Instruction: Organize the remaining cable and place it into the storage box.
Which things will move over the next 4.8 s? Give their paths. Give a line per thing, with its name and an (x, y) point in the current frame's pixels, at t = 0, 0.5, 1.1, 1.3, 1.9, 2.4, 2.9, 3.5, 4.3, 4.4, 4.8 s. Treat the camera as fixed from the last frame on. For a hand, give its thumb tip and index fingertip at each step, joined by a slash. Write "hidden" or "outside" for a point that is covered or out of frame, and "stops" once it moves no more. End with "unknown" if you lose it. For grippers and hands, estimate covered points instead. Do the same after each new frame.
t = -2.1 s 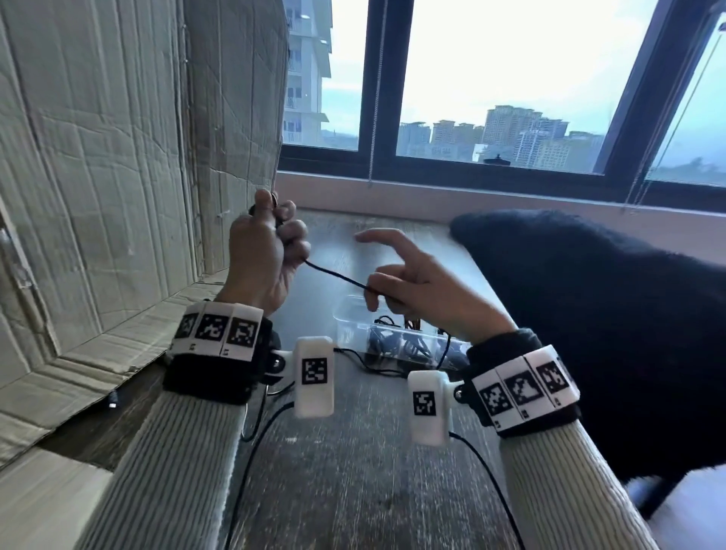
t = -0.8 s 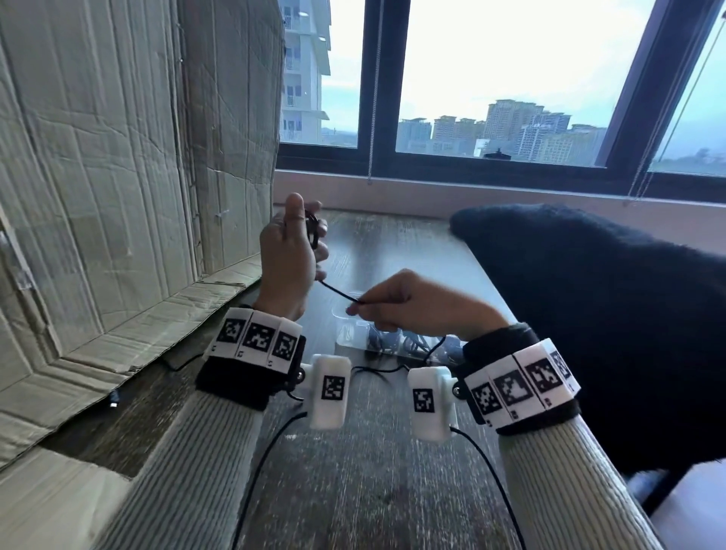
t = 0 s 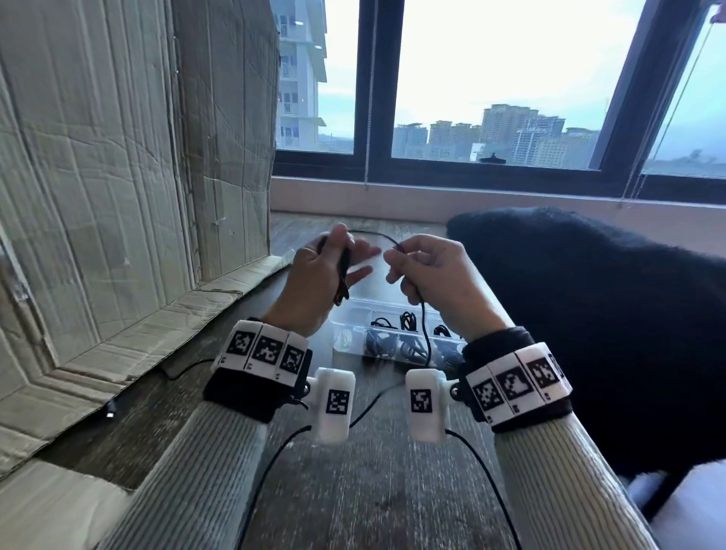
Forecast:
black cable: (344, 263) (309, 250) (358, 280) (353, 277) (324, 258) (362, 289) (342, 263) (294, 238) (325, 266) (318, 256) (298, 244)
left hand: (342, 224)/(360, 247) (286, 212)/(308, 226) (389, 287)/(377, 306) (367, 249)/(376, 267) (308, 213)/(326, 231) (359, 238)/(380, 296) (347, 231)/(359, 252) (278, 202)/(291, 223) (333, 232)/(347, 252) (312, 216)/(333, 232) (271, 201)/(304, 226)
right hand: (387, 251)/(390, 258) (337, 319)/(330, 328) (392, 265)/(390, 261) (394, 250)/(392, 254) (331, 293)/(338, 334) (376, 288)/(373, 299) (398, 249)/(408, 265) (331, 332)/(327, 340) (389, 249)/(385, 253) (380, 257)/(368, 258) (327, 317)/(318, 319)

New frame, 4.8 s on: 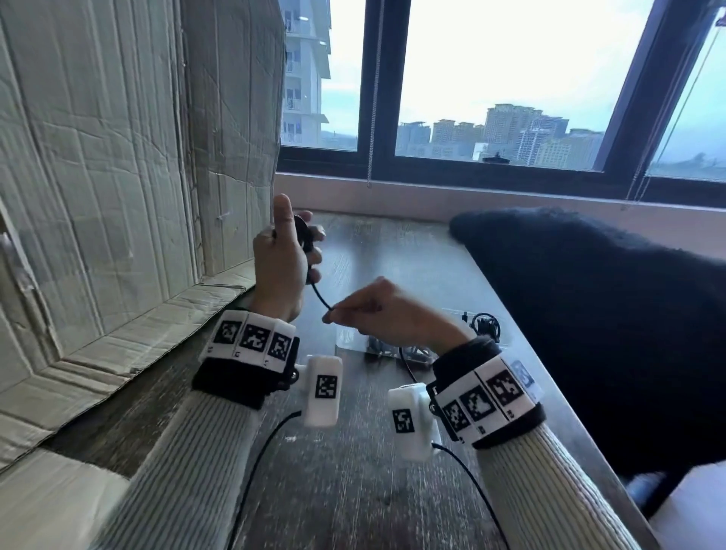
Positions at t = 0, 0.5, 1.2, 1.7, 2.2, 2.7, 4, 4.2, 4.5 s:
black cable: (304, 239) (354, 296) (366, 289) (371, 298) (331, 246) (394, 290) (361, 228) (374, 229) (370, 247)
left hand: (278, 196)/(311, 222) (343, 237)/(376, 245) (375, 286)/(377, 300) (377, 302)/(377, 313) (326, 254)/(321, 257) (387, 302)/(406, 289) (376, 238)/(380, 219) (384, 243)/(385, 223) (380, 259)/(388, 239)
right hand: (331, 313)/(323, 315) (363, 287)/(363, 277) (375, 265)/(364, 265) (410, 261)/(393, 253) (353, 312)/(344, 318) (399, 259)/(402, 263) (375, 254)/(372, 238) (392, 235)/(390, 222) (376, 245)/(391, 223)

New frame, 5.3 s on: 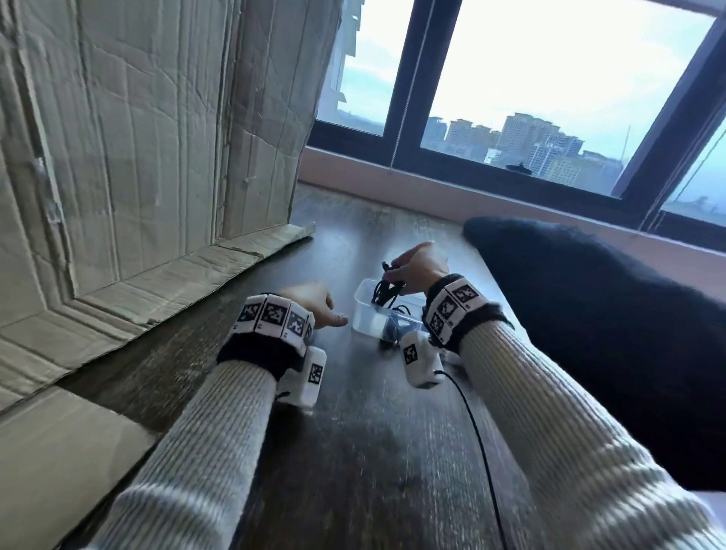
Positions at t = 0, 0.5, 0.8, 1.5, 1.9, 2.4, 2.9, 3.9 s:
black cable: (387, 288) (371, 315) (367, 316) (375, 318) (375, 318) (375, 318) hidden hidden
clear plastic storage box with hinged lid: (411, 322) (411, 322) (411, 322) (420, 328) (435, 335) (428, 345) (431, 347) (423, 344)
left hand: (347, 318)/(328, 322) (355, 331)/(326, 338) (354, 329)/(329, 330) (378, 325)/(362, 291) (374, 322)/(353, 299) (367, 303)/(350, 309) (401, 359)/(395, 300) (374, 363)/(384, 310)
right hand: (384, 274)/(393, 267) (365, 294)/(382, 282) (367, 293)/(386, 284) (397, 279)/(403, 269) (492, 301)/(504, 326) (517, 338)/(513, 326) (478, 341)/(476, 342) (483, 392)/(479, 339)

